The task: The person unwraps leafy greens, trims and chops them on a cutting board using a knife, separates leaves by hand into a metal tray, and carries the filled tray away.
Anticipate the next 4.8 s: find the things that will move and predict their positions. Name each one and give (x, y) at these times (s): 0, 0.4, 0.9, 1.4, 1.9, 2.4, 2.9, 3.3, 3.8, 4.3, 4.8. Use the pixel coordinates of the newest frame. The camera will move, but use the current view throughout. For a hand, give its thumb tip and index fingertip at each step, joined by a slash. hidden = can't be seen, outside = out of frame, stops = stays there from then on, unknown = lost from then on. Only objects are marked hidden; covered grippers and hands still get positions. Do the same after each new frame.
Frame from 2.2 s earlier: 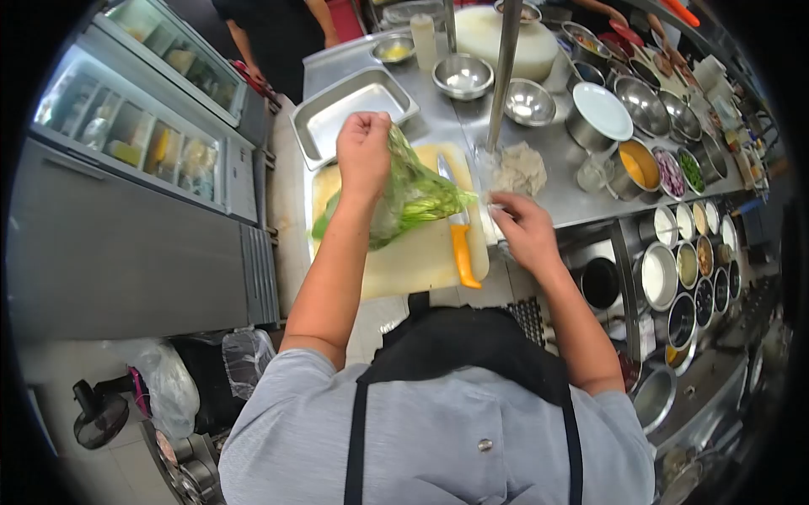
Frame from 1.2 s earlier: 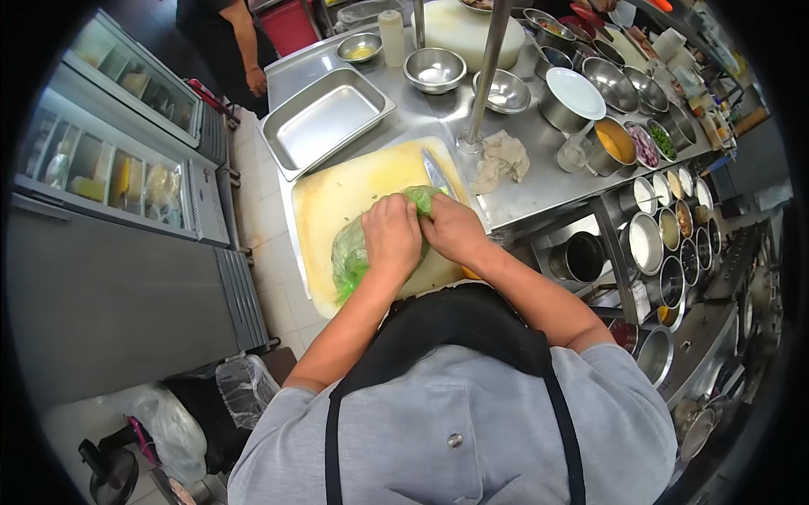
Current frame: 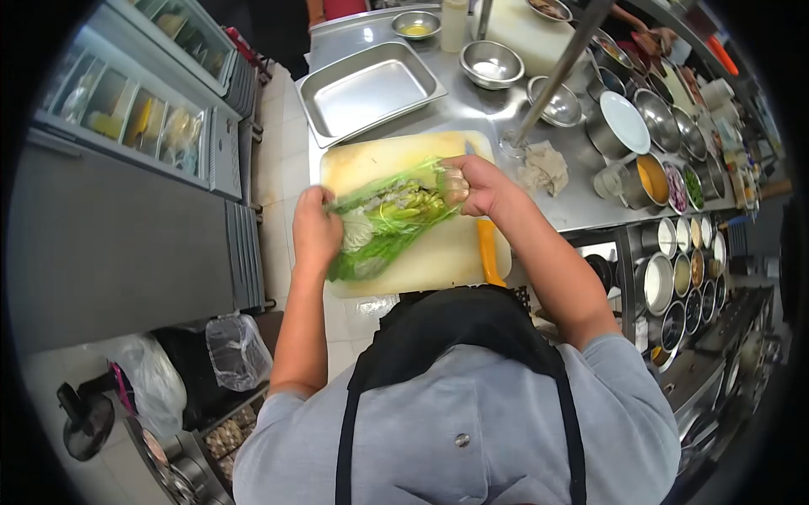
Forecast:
bunch of leafy greens: (386, 225) (364, 222) (327, 241) (373, 213) (412, 211) (414, 216) (402, 229) (408, 217) (348, 200) (342, 233) (336, 226)
green plastic bag: (389, 221) (385, 210) (368, 218) (353, 233) (412, 228) (427, 245) (425, 262) (424, 256) (449, 205) (445, 230) (479, 188)
gray paper wrapper: (358, 227) (352, 221) (344, 213) (350, 166) (408, 217) hidden hidden hidden (367, 180) (359, 211) (365, 217)
yellow rubber band: hidden hidden hidden hidden (394, 172) (397, 175) (376, 207) hidden hidden hidden hidden
left hand: (329, 220)/(328, 205) (386, 226)/(368, 179) (322, 244)/(305, 202) (311, 179)/(334, 161) (350, 167)/(368, 168) (387, 212)/(385, 195) (370, 246)/(369, 253) (388, 198)/(391, 203) (303, 190)/(334, 160) (298, 199)/(335, 171) (305, 186)/(349, 163)
right hand: (439, 164)/(429, 167) (410, 156)/(396, 162) (420, 181)/(419, 157) (378, 207)/(387, 207) (434, 216)/(434, 197) (424, 217)/(425, 198) (443, 252)/(446, 238) (419, 264)/(415, 261) (452, 267)/(451, 250) (466, 265)/(476, 252) (490, 197)/(491, 182)

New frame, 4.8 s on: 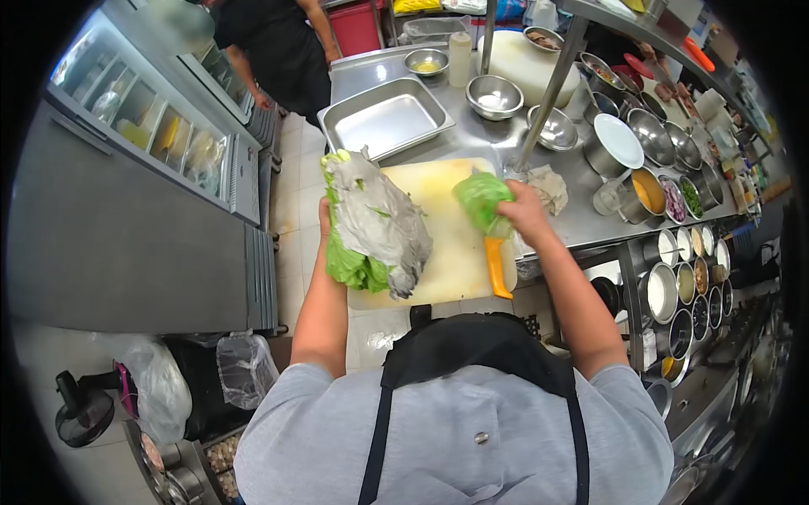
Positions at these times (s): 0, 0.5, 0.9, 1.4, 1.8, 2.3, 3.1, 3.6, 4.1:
bunch of leafy greens: (356, 234) (375, 217) (380, 212) (346, 200) (349, 196) (370, 191) (382, 226) stops
green plastic bag: (484, 202) (428, 193) (432, 180) (458, 215) (461, 235) (445, 230) (533, 205) (372, 296) (211, 381)
gray paper wrapper: (383, 225) (405, 227) (411, 235) (383, 241) (400, 217) (415, 210) (493, 205) (355, 282) (210, 390)
yellow rubber band: hidden (373, 189) (381, 189) (333, 164) (334, 158) (366, 153) hidden hidden hidden
left hand: (331, 195)/(370, 177) (359, 189)/(372, 158) (364, 182)/(375, 148) (302, 177)/(333, 158) (313, 165)/(332, 146) (344, 156)/(357, 136) (442, 184)/(420, 147) (342, 280)/(361, 269) (208, 409)/(216, 401)
right hand: (494, 209)/(495, 196) (410, 205)/(416, 175) (412, 190)/(419, 176) (437, 219)/(447, 196) (440, 249)/(445, 232) (439, 230)/(438, 217) (539, 156)/(530, 171) (372, 320)/(353, 263) (405, 192)/(400, 175)

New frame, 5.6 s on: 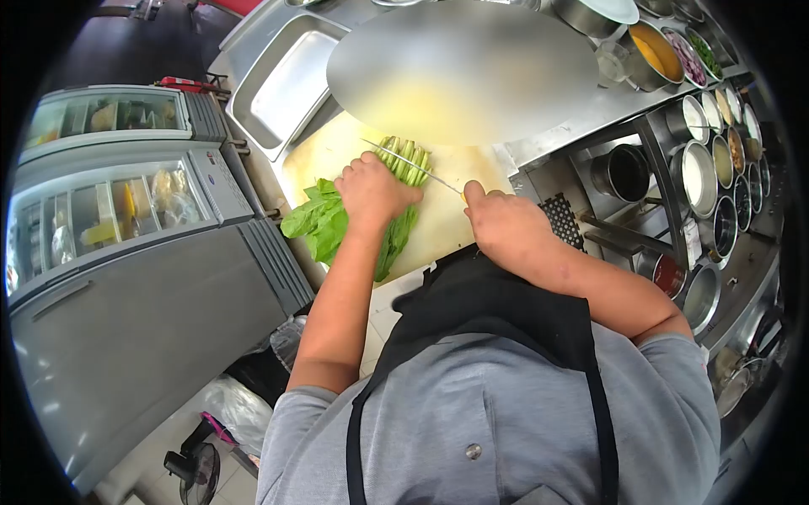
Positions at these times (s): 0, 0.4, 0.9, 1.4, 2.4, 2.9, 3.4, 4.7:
bunch of leafy greens: (358, 212) (358, 209) (341, 226) (328, 220) (337, 185) stops
orange-handled knife: (445, 187) (426, 175) (418, 171) (448, 119) (443, 121) (443, 121) (443, 121) (411, 114)
yellow rubber band: hidden hidden hidden hidden (355, 226) (350, 231) (405, 190) hidden
left hand: (409, 194)/(372, 169) (406, 194)/(372, 167) (399, 214)/(368, 181) (383, 229)/(357, 185) (371, 251)/(310, 193) (362, 256)/(318, 198) (358, 253)/(323, 206) (425, 189)/(427, 213)
right hand: (474, 213)/(483, 205) (454, 199)/(459, 193) (446, 192)/(447, 186) (475, 153)/(477, 137) (365, 191)/(357, 190) (376, 217)/(372, 216) (413, 191)/(427, 179) (406, 149)/(403, 132)

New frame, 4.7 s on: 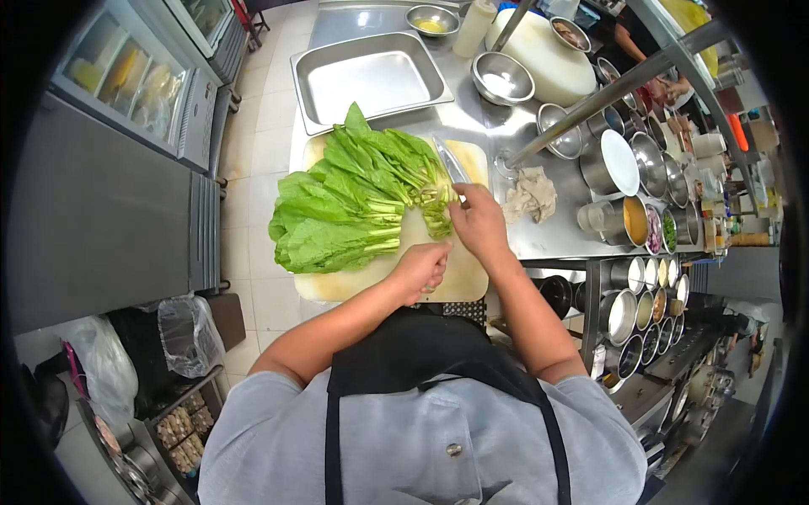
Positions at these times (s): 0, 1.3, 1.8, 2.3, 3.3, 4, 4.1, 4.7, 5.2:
bunch of leafy greens: (351, 196) (351, 196) (351, 196) (351, 196) (351, 196) (351, 196) (351, 196) (337, 204) (378, 183)
orange-handled knife: (460, 179) (480, 206) (493, 170) stops
cut stem ends: (437, 215) (433, 216) (443, 231) (431, 228) hidden (157, 339) (170, 331) hidden hidden
left hand: (448, 243)/(440, 262) (425, 288)/(419, 296) (415, 289)/(410, 299) (396, 308)/(404, 318) (344, 305)/(355, 304) (138, 355)/(146, 350) (163, 337)/(168, 333) (329, 234)/(328, 238) (340, 186)/(309, 173)
right hand: (453, 205)/(458, 190) (420, 243)/(425, 209) (505, 201)/(507, 180) (428, 238)/(439, 200) (329, 344)/(322, 336) (197, 337)/(186, 330) (233, 294)/(223, 284) (366, 191)/(379, 169) (433, 201)/(454, 187)

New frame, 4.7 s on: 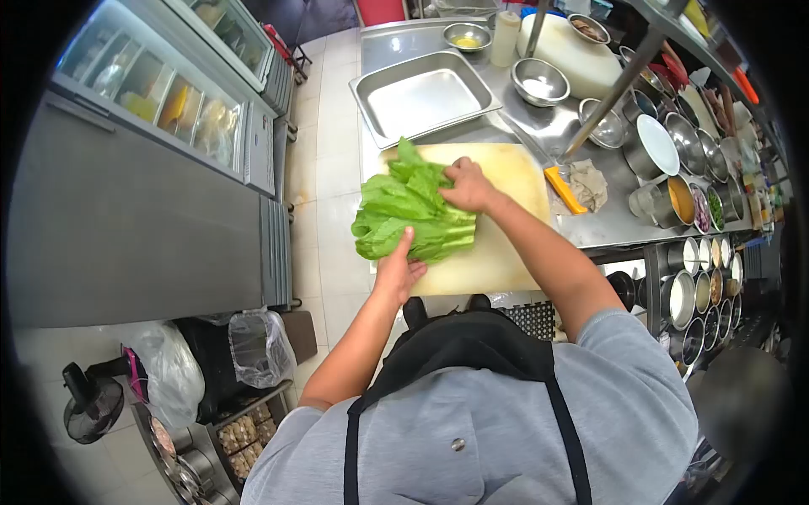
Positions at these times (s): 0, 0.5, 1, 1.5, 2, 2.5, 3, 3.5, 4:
bunch of leafy greens: (412, 208) (449, 187) (455, 190) (454, 191) (455, 191) (455, 201) stops
small leafy stalk: hidden hidden hidden hidden (498, 189) (528, 197) (505, 221) (283, 314) hidden
left hand: (410, 229)/(407, 237) (415, 188)/(385, 180) (418, 210)/(371, 205) (408, 225)/(356, 208) (411, 219)/(365, 198) (496, 228)/(483, 204) (497, 223)/(503, 225) (271, 318)/(279, 308) (328, 253)/(321, 249)
right hand: (438, 193)/(446, 174) (498, 197)/(515, 184) (523, 192)/(543, 174) (514, 206)/(514, 203) (519, 211)/(521, 204) (542, 188)/(540, 190) (507, 248)/(505, 234) (525, 241)/(525, 223) (480, 220)/(496, 210)

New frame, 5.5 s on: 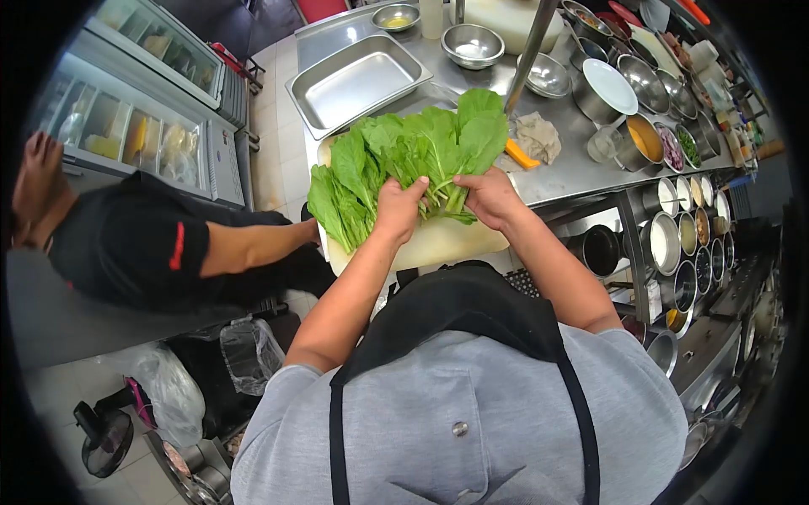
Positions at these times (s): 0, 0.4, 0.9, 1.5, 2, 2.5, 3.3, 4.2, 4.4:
handful of large green leaves: (474, 141) (421, 142) (358, 137) (367, 162) (366, 158) (369, 156) (391, 144) (348, 63) (294, 65)
leafy green stalk: hidden hidden (452, 125) (460, 137) (463, 137) (457, 135) (468, 101) (390, 11) (367, 3)
left hand: (429, 181)/(420, 177) (440, 172)/(430, 155) (397, 143)/(399, 137) (405, 189)/(402, 185) (403, 183)/(400, 180) (409, 184)/(405, 180) (438, 166)/(435, 155) (367, 110)/(364, 93) (328, 88)/(325, 78)
right hand: (456, 175)/(449, 161) (431, 183)/(433, 169) (434, 152)/(433, 142) (476, 148)/(486, 142) (465, 166)/(482, 158) (461, 159)/(484, 147) (463, 140)/(450, 131) (365, 33)/(367, 34) (355, 16)/(360, 16)

